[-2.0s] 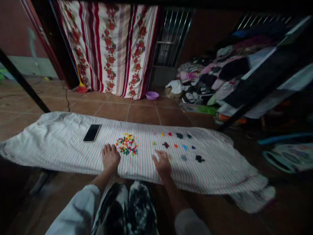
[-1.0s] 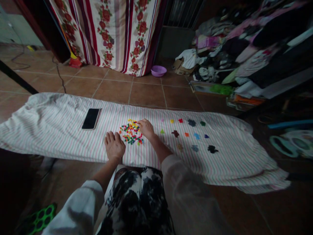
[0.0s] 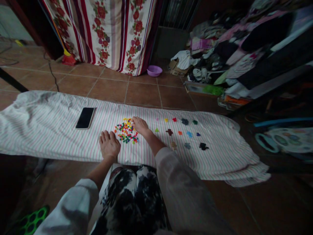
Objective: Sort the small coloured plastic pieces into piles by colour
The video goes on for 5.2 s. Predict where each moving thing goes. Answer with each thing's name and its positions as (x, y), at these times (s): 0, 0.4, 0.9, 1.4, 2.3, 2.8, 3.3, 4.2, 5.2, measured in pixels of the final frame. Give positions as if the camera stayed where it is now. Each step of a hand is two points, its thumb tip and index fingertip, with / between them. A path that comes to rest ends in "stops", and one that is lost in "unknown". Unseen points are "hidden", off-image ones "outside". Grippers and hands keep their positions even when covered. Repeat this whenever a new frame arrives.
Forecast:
small white plastic piece: (133, 120) (137, 121) (164, 138) (159, 141) (154, 142) (151, 143) hidden hidden hidden
small lime green plastic piece: hidden hidden hidden hidden hidden hidden hidden (116, 127) (158, 129)
right hand: (133, 124)/(131, 122) (138, 123)/(136, 122) (166, 140)/(162, 137) (162, 144)/(158, 139) (154, 144)/(152, 144) (154, 145)/(149, 144) (147, 138)/(142, 137) (117, 127)/(117, 129) (162, 131)/(157, 129)

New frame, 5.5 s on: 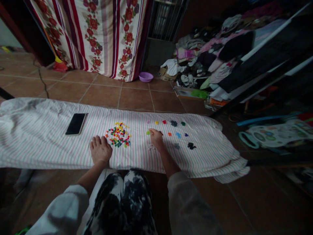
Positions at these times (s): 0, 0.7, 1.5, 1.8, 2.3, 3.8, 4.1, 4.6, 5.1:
small lime green plastic piece: hidden (126, 146) (125, 146) (125, 147) (148, 130) (145, 132) hidden hidden hidden
right hand: (152, 134)/(148, 131) (148, 133)/(144, 129) (125, 147)/(124, 147) (125, 148)/(123, 146) (150, 132)/(147, 129) (147, 135)/(143, 132) (148, 133)/(144, 130) (126, 144)/(124, 144) (126, 145)/(125, 145)

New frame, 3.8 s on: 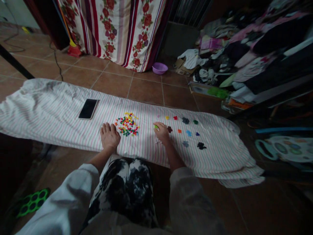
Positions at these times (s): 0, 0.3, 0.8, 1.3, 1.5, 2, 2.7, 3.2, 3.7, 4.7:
small lime green plastic piece: hidden hidden hidden (133, 134) (144, 131) (158, 127) hidden hidden hidden hidden
small lime green plastic piece: hidden hidden hidden hidden hidden hidden hidden hidden (126, 126) (159, 125)
right hand: (156, 128)/(153, 125) (157, 127)/(154, 123) (134, 134)/(133, 134) (134, 135)/(134, 136) (145, 132)/(143, 132) (159, 130)/(157, 129) (154, 128)/(151, 127) (127, 129)/(126, 131) (126, 128)/(125, 129) (160, 127)/(159, 125)

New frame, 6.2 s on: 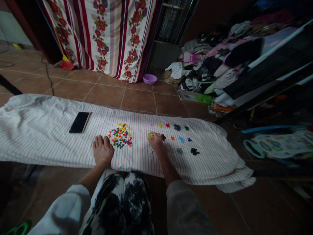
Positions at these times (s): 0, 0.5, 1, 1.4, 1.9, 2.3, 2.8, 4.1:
small lime green plastic piece: hidden hidden hidden hidden hidden (115, 138) (146, 130) (151, 131)
right hand: (150, 138)/(150, 133) (149, 136)/(148, 133) (149, 134)/(149, 131) (120, 140)/(117, 139) (115, 138)/(113, 139) (114, 139)/(113, 138) (146, 131)/(144, 130) (153, 133)/(150, 130)

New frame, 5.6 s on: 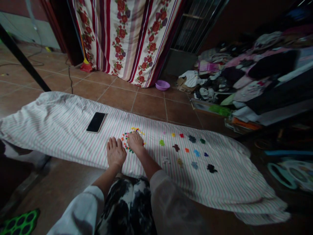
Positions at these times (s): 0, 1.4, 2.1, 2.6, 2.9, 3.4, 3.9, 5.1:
small lime green plastic piece: (128, 136) (164, 142) hidden hidden hidden hidden hidden hidden
right hand: (129, 138)/(128, 138) (167, 144)/(163, 141) (166, 143)/(161, 139) (139, 150)/(135, 149) (139, 150)/(134, 149) (135, 152)/(132, 150) (133, 152)/(131, 151) (153, 154)/(149, 151)

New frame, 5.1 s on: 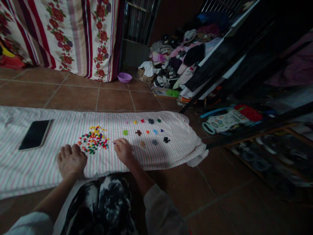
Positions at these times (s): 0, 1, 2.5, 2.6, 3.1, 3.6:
small dark purple plastic piece: (113, 142) (163, 130) (162, 129) (163, 129) hidden hidden
right hand: (116, 145)/(112, 143) (165, 132)/(162, 130) (163, 131)/(161, 128) (163, 131)/(161, 128) (155, 125)/(154, 123) (109, 146)/(104, 145)

